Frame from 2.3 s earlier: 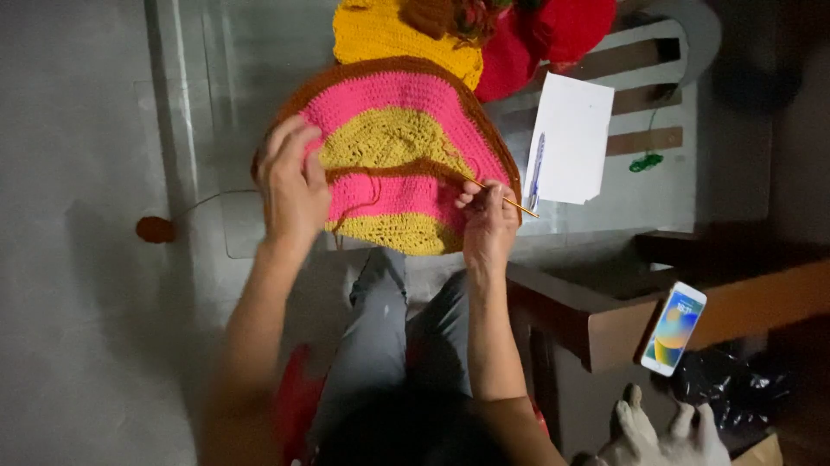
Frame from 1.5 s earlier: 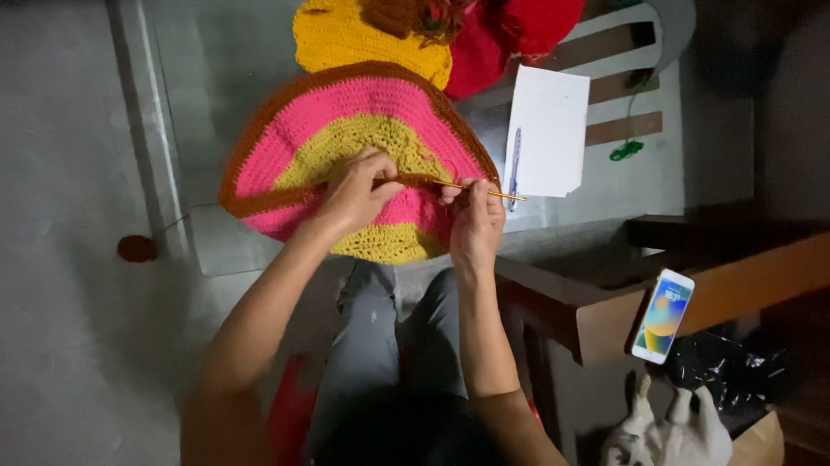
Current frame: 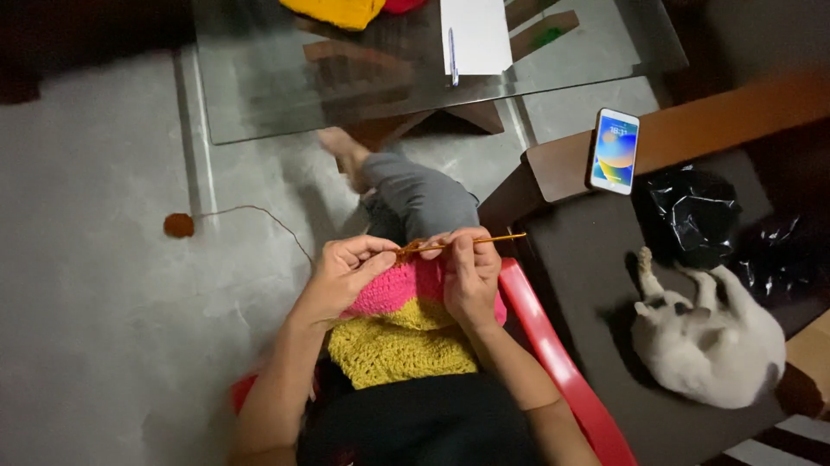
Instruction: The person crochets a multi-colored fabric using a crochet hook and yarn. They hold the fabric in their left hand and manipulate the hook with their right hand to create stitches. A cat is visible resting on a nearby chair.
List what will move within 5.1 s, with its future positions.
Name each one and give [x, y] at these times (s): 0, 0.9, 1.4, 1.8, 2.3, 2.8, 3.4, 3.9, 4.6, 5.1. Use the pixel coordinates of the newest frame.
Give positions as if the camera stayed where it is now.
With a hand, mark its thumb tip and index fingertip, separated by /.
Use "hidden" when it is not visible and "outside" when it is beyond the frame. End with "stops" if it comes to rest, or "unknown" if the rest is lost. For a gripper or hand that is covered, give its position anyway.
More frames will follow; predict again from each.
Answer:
pink, yellow and brown crocheted fabric: [405, 324] [400, 351] [407, 339] [397, 353] [378, 366] [427, 325] [472, 292] [424, 307] [400, 297] [397, 296]
golden crochet hook: [463, 242] [460, 276] [467, 270] [419, 285] [467, 268] [525, 248] [633, 139] [486, 211] [471, 241] [466, 242]
left hand: [396, 256]/[401, 249] [396, 287]/[402, 277] [401, 280]/[408, 272] [356, 289]/[364, 281] [249, 323]/[252, 294] outside/[403, 435] [494, 265]/[467, 134] [460, 302]/[464, 246] [285, 273]/[305, 298] [327, 305]/[312, 329]
right hand: [464, 234]/[448, 241] [455, 269]/[439, 276] [462, 263]/[446, 272] [398, 288]/[380, 283] [395, 289]/[367, 277] [503, 243]/[477, 228] [637, 137]/[606, 124] [495, 203]/[472, 203] [472, 245]/[455, 241] [464, 240]/[451, 245]

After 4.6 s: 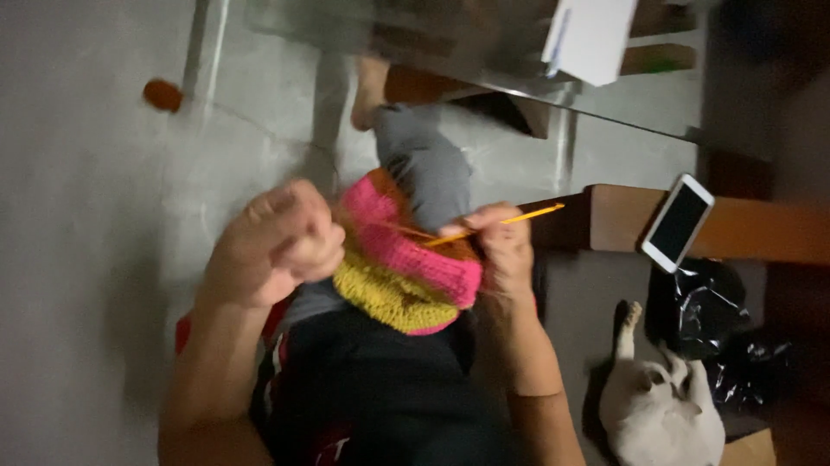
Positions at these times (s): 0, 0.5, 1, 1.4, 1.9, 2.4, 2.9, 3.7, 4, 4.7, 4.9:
pink, yellow and brown crocheted fabric: [405, 265] [405, 262] [416, 275] [399, 296] [399, 299] [419, 303] [422, 299] [415, 307] [415, 305] [416, 292] [420, 290]
golden crochet hook: [493, 225] [492, 223] [503, 226] [493, 234] [464, 230] [506, 239] [511, 248] [517, 310] [522, 260] [503, 245] [521, 253]
left hand: [304, 205]/[320, 237] [334, 254]/[310, 276] [371, 254]/[381, 271] [426, 258]/[366, 142] [417, 284]/[379, 171] [434, 291]/[436, 199] [433, 292]/[439, 207] [437, 282]/[436, 221] [443, 280]/[443, 235] [417, 245]/[394, 237] [398, 240]/[385, 255]
right hand: [493, 228]/[475, 222] [492, 220]/[474, 222] [486, 228]/[472, 232] [468, 231]/[449, 228] [474, 223]/[453, 222] [507, 225]/[481, 234] [495, 243]/[469, 255] [504, 312]/[504, 298] [536, 261]/[511, 261] [504, 236]/[479, 244] [520, 244]/[493, 253]

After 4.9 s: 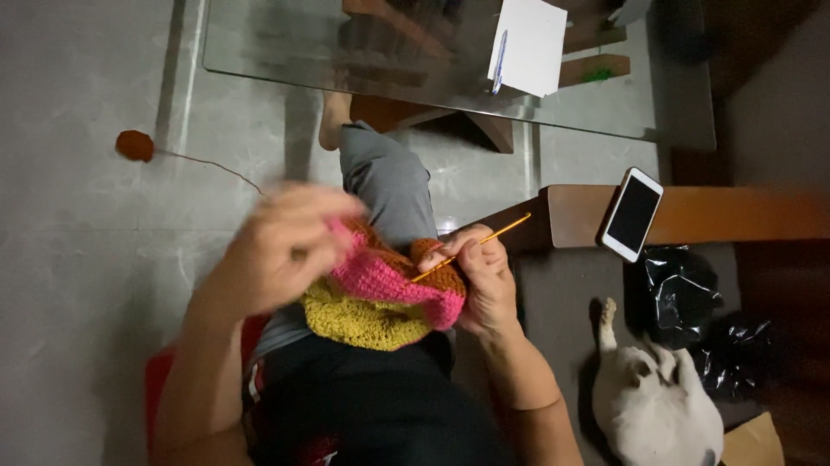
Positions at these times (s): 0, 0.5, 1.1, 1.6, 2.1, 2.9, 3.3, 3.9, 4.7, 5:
pink, yellow and brown crocheted fabric: [380, 293] [381, 290] [386, 312] [384, 308] [384, 309] [388, 321] [382, 305] [383, 307] [386, 300] [379, 294]
golden crochet hook: [471, 247] [475, 261] [476, 268] [452, 268] [492, 268] [444, 281] [473, 280] [473, 258] [458, 240] [454, 238]
left hand: [346, 242]/[336, 259] [361, 228]/[328, 164] [427, 271]/[347, 166] [410, 278]/[359, 173] [403, 292]/[390, 196] [419, 270]/[392, 191] [410, 276]/[399, 195] [410, 284]/[408, 218] [417, 271]/[414, 231] [371, 225]/[367, 228]
right hand: [468, 238]/[446, 250] [475, 259]/[455, 262] [461, 264]/[448, 256] [444, 271]/[428, 261] [500, 270]/[473, 269] [441, 303]/[419, 265] [467, 281]/[447, 264] [473, 251]/[455, 253] [460, 231]/[443, 233] [451, 224]/[434, 231]

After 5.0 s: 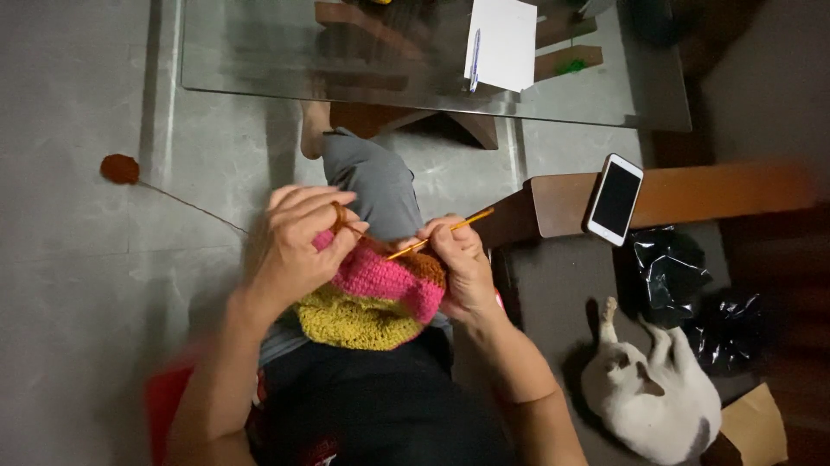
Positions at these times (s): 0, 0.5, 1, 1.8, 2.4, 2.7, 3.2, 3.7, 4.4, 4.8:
pink, yellow and brown crocheted fabric: [371, 295] [367, 217] [370, 213] [371, 213] [366, 210] [370, 211] [374, 216] stops
golden crochet hook: [441, 234] [578, 162] [450, 233] [461, 235] [455, 242] [456, 256] [457, 281] [465, 268] [458, 261] [460, 255]
left hand: [359, 228]/[354, 231] [240, 280]/[275, 279] [389, 286]/[396, 264] [414, 266]/[404, 216] [392, 278]/[397, 243] [394, 270]/[394, 241] [381, 252]/[364, 199] [395, 263]/[351, 190] [414, 277]/[383, 202] [378, 254]/[380, 255]
right hand: [437, 221]/[421, 229] [532, 159]/[546, 180] [451, 221]/[438, 225] [451, 227]/[440, 229] [441, 235]/[427, 248] [424, 294]/[419, 289] [448, 286]/[424, 269] [467, 264]/[451, 265] [458, 252]/[443, 258] [463, 247]/[444, 255]

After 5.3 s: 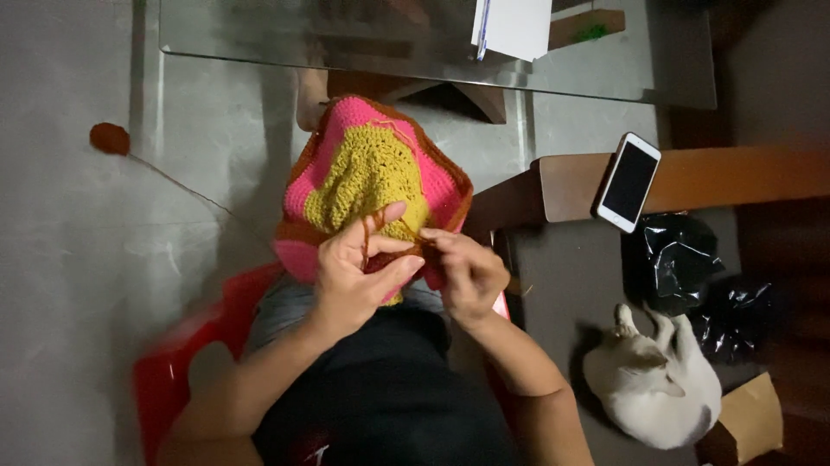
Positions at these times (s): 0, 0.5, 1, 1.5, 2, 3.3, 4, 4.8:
golden crochet hook: [464, 263] [459, 251] [463, 254] [473, 242] [458, 247] [435, 267] [480, 260] [473, 240]
left hand: [417, 266]/[401, 213] [413, 260]/[392, 199] [412, 261]/[402, 212] [398, 271]/[388, 232] [400, 265]/[384, 197] [405, 273]/[387, 211] [389, 278]/[396, 223] [392, 258]/[392, 234]
right hand: [442, 252]/[430, 244] [439, 252]/[425, 239] [450, 248]/[437, 241] [478, 236]/[457, 243] [446, 240]/[432, 245] [416, 262]/[415, 259] [479, 260]/[458, 257] [464, 233]/[449, 241]

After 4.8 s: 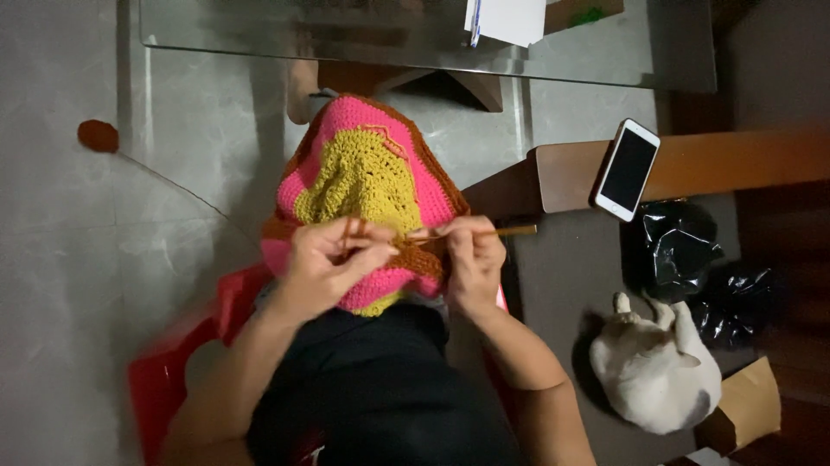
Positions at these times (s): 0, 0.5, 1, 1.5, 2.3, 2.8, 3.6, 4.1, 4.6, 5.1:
golden crochet hook: [469, 234] [464, 234] [459, 233] [462, 240] [438, 286] [464, 246] [461, 246] [432, 265] [437, 274] [477, 244]
left hand: [386, 255]/[386, 230] [375, 284]/[386, 223] [393, 264]/[388, 204] [385, 273]/[390, 236] [400, 257]/[392, 217] [397, 266]/[386, 242] [402, 290]/[383, 223] [405, 269]/[377, 194] [406, 272]/[392, 202] [400, 268]/[396, 225]
right hand: [460, 228]/[445, 236] [426, 253]/[418, 249] [448, 228]/[429, 231] [449, 234]/[431, 242] [409, 277]/[410, 262] [458, 244]/[438, 247] [459, 239]/[440, 245] [419, 280]/[412, 260] [417, 283]/[413, 264] [482, 246]/[461, 249]

